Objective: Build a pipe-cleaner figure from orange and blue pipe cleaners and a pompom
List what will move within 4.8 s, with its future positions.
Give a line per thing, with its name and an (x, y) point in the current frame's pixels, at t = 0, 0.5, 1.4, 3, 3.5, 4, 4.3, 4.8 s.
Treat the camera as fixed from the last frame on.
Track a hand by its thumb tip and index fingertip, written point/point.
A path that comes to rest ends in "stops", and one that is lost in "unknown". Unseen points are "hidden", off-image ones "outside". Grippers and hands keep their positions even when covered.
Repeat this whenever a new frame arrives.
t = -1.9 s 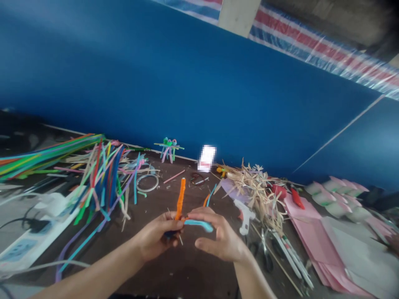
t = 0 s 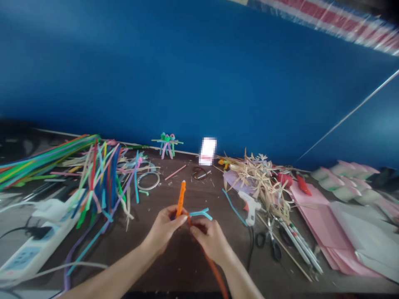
orange and blue pipe-cleaner figure: (183, 213) (185, 217) (183, 214) (188, 225) (190, 235) (190, 240) (191, 254) (184, 221)
left hand: (187, 216)/(186, 216) (188, 221)/(187, 220) (187, 217)/(187, 217) (190, 238)/(190, 234) (188, 248)/(186, 244) (190, 249)/(187, 248) (192, 255)/(189, 257) (188, 229)/(187, 230)
right hand: (190, 228)/(188, 230) (207, 214)/(202, 214) (209, 227)/(202, 214) (193, 238)/(187, 238) (196, 245)/(188, 252) unknown

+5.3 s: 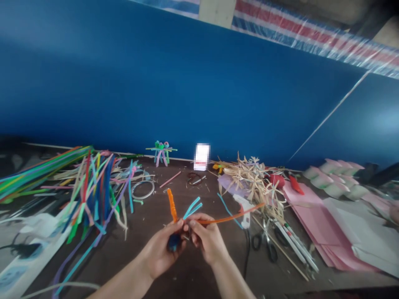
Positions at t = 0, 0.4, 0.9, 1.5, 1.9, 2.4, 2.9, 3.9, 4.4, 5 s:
left hand: (185, 223)/(183, 224) (186, 221)/(185, 222) (186, 235)/(184, 240) (186, 225)/(185, 227) (188, 223)/(188, 225) (187, 223)/(186, 226) (185, 226)/(186, 226) (186, 224)/(185, 226) (187, 236)/(188, 236) (184, 238)/(181, 242)
right hand: (191, 220)/(188, 222) (190, 227)/(184, 227) (192, 233)/(189, 235) (192, 223)/(194, 227) (193, 223)/(190, 229) (190, 225)/(188, 232) (190, 230)/(186, 237) (189, 232)/(184, 238) (188, 231)/(188, 237) (186, 235)/(188, 245)

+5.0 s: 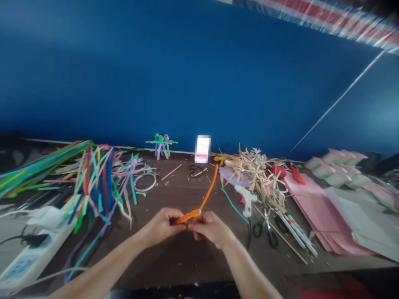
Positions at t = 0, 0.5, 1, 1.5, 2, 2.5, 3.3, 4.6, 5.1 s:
orange and blue pipe-cleaner figure: (185, 218) (183, 213) (189, 209) (189, 214) (187, 209) (184, 206) (189, 210) (188, 216) (188, 207)
left hand: (187, 227)/(184, 231) (178, 204)/(180, 201) (191, 217)/(192, 219) (191, 217)/(191, 220) (189, 213)/(187, 216) (182, 209)/(186, 211) (187, 216)/(188, 217) (191, 215)/(189, 223) (187, 210)/(188, 212)
right hand: (188, 224)/(191, 233) (195, 218)/(195, 225) (199, 210)/(201, 230) (201, 213)/(194, 206) (195, 213)/(190, 215) (191, 223)/(184, 220) (194, 219)/(189, 227) (197, 213)/(192, 216) (195, 223)/(189, 217)

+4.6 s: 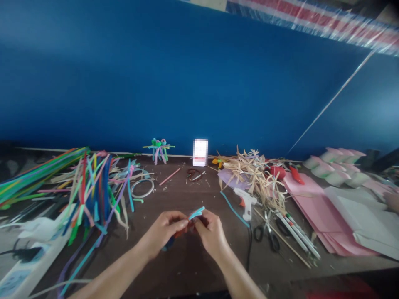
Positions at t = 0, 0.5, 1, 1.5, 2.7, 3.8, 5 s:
orange and blue pipe-cleaner figure: (186, 223) (186, 213) (183, 214) (186, 215) (185, 222) (182, 228) (182, 235)
left hand: (189, 221)/(188, 229) (185, 216)/(186, 218) (182, 217)/(187, 218) (184, 218)/(186, 222) (188, 216)/(191, 220) (189, 216)/(187, 221) (189, 222)/(187, 226)
right hand: (195, 219)/(190, 222) (193, 229)/(187, 224) (194, 235)/(187, 230) (190, 224)/(189, 230) (194, 222)/(189, 226) (198, 218)/(190, 217) (197, 227)/(193, 228)

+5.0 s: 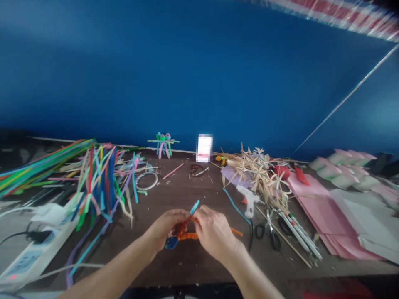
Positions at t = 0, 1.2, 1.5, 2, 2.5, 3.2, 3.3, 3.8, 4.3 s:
orange and blue pipe-cleaner figure: (184, 228) (184, 229) (184, 240) (185, 228) (185, 241) (185, 237) (185, 241) (185, 236) (185, 226)
left hand: (191, 216)/(190, 220) (194, 214)/(191, 221) (196, 230)/(194, 232) (194, 213)/(193, 217) (195, 231)/(195, 231) (197, 222)/(194, 226) (197, 228)/(195, 231) (195, 219)/(191, 223) (188, 202)/(191, 211)
right hand: (200, 221)/(195, 221) (198, 217)/(196, 219) (199, 218)/(196, 221) (198, 221)/(197, 224) (201, 216)/(199, 219) (201, 221)/(199, 223) (201, 218)/(198, 220) (197, 218)/(192, 215) (196, 211)/(195, 215)

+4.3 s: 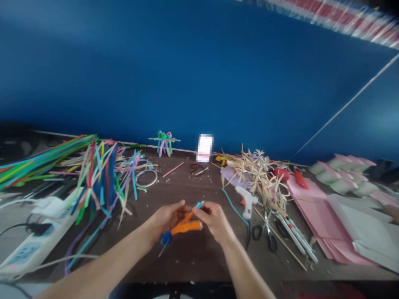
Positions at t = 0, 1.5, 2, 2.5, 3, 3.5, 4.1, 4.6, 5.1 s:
orange and blue pipe-cleaner figure: (183, 224) (182, 233) (185, 225) (182, 233) (185, 226) (185, 220) (185, 231) (182, 230) (182, 232)
left hand: (187, 200)/(189, 210) (194, 218)/(196, 221) (190, 208)/(193, 210) (193, 215)/(196, 218) (191, 210)/(192, 213) (188, 207)/(189, 210) (190, 214)/(193, 215) (196, 210)/(195, 217) (195, 213)/(195, 218)
right hand: (194, 209)/(193, 214) (204, 209)/(202, 213) (198, 220)/(194, 225) (202, 207)/(201, 212) (201, 216)/(198, 219) (204, 220)/(195, 212) (195, 208)/(196, 213) (198, 206)/(193, 208) (198, 209)/(197, 211)

